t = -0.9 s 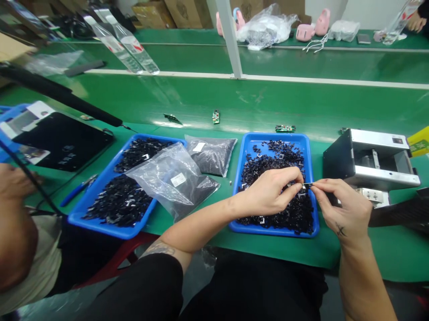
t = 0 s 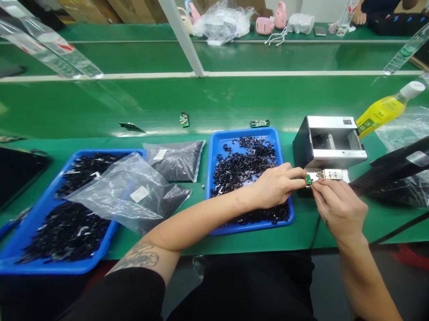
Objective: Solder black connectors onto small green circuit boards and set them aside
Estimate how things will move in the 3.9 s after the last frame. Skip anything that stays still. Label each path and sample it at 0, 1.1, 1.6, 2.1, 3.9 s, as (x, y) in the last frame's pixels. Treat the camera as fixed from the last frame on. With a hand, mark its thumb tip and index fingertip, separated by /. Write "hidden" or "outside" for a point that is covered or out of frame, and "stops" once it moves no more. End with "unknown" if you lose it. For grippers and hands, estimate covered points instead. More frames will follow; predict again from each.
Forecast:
black electric screwdriver: (392, 167) hidden hidden (382, 148) (394, 184)

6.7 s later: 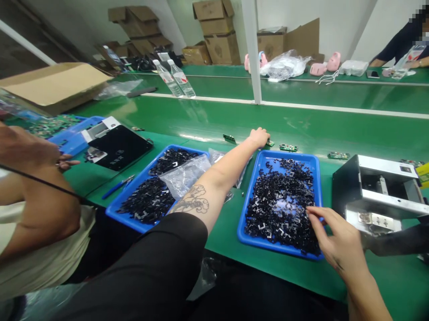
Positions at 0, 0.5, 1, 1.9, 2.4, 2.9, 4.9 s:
small green circuit board: (269, 143) (278, 148) (307, 184) (302, 190) (302, 190) (329, 208) (353, 220)
black electric screwdriver: (402, 242) (402, 242) (402, 242) (402, 242) (402, 242) (402, 242) outside
small black connector: hidden hidden hidden (315, 195) (312, 194) (334, 212) hidden
left hand: (271, 143)/(269, 139) (276, 151)/(279, 146) (304, 191)/(307, 184) (303, 190)/(303, 191) (303, 192)/(304, 194) (325, 210)/(330, 215) (325, 219)/(336, 224)
right hand: (312, 221)/(307, 214) (291, 199)/(293, 200) (312, 195)/(312, 193) (316, 197)/(317, 195) (316, 199)/(317, 197) (343, 221)/(341, 215) outside

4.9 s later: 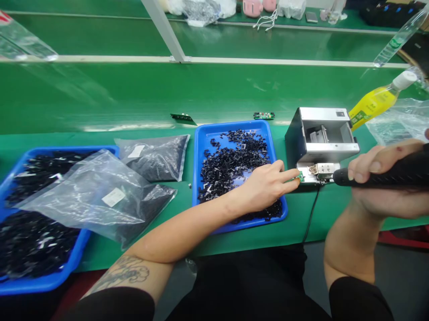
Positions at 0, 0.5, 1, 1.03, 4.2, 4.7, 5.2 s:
small green circuit board: (300, 177) (298, 176) (298, 176) (298, 176) (283, 168) (233, 106) (228, 107)
small green circuit board: (183, 119) (183, 119) (183, 119) (183, 119) (183, 119) (183, 119) (217, 116)
black electric screwdriver: (392, 172) (376, 158) (363, 147) (362, 147) hidden (346, 186) (343, 174)
left hand: (283, 181)/(293, 182) (289, 182)/(293, 184) (289, 183)/(294, 183) (289, 183)/(295, 183) (285, 169)/(288, 167) (247, 109)/(250, 113) (225, 116)/(221, 113)

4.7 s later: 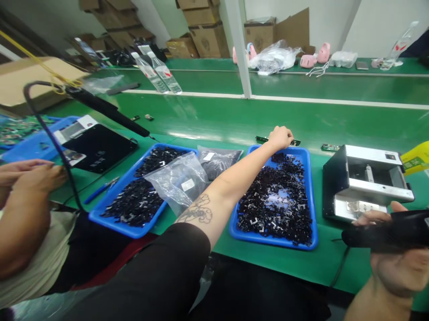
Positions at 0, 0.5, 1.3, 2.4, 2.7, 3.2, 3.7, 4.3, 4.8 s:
small green circuit board: (261, 139) (269, 142) (278, 150) (285, 167) (280, 162) (289, 176) (280, 171) (282, 173) (286, 178)
black electric screwdriver: (392, 232) (388, 218) stops
left hand: (290, 139)/(292, 141) (270, 141)/(267, 138) (277, 147)/(280, 156) (294, 178)/(295, 169) (288, 170)/(287, 167) (297, 179)/(300, 179) (289, 172)/(296, 172) (289, 175)/(292, 176) (291, 178)/(295, 183)
right hand: (422, 247)/(391, 202) (331, 226)/(328, 212) (274, 192)/(279, 186) (293, 184)/(293, 178) (294, 184)/(294, 183) (306, 176)/(302, 174) (304, 179)/(307, 178) (304, 181)/(306, 179) (307, 184)/(308, 182)

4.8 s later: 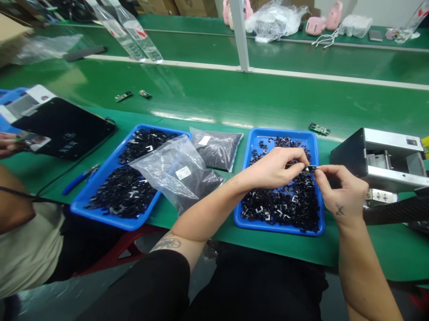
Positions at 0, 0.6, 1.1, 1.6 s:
small green circuit board: (306, 167) (345, 196) (349, 195) (340, 196)
small black connector: (312, 168) (352, 198) hidden hidden
left hand: (302, 166)/(306, 171) (338, 194)/(346, 201) (336, 198)/(339, 204) (323, 195)/(336, 202)
right hand: (318, 172)/(318, 170) (358, 205)/(355, 201) (356, 205)/(355, 205) outside

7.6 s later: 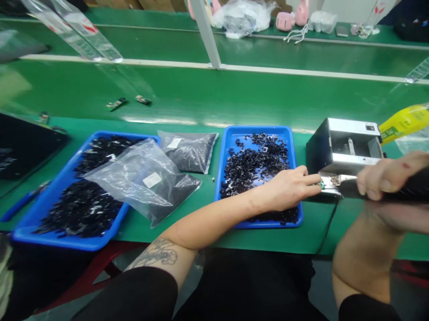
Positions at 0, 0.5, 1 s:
small green circuit board: (322, 185) (282, 127) (255, 120)
left hand: (308, 190)/(313, 192) (276, 126)/(280, 123) (255, 115)/(250, 112)

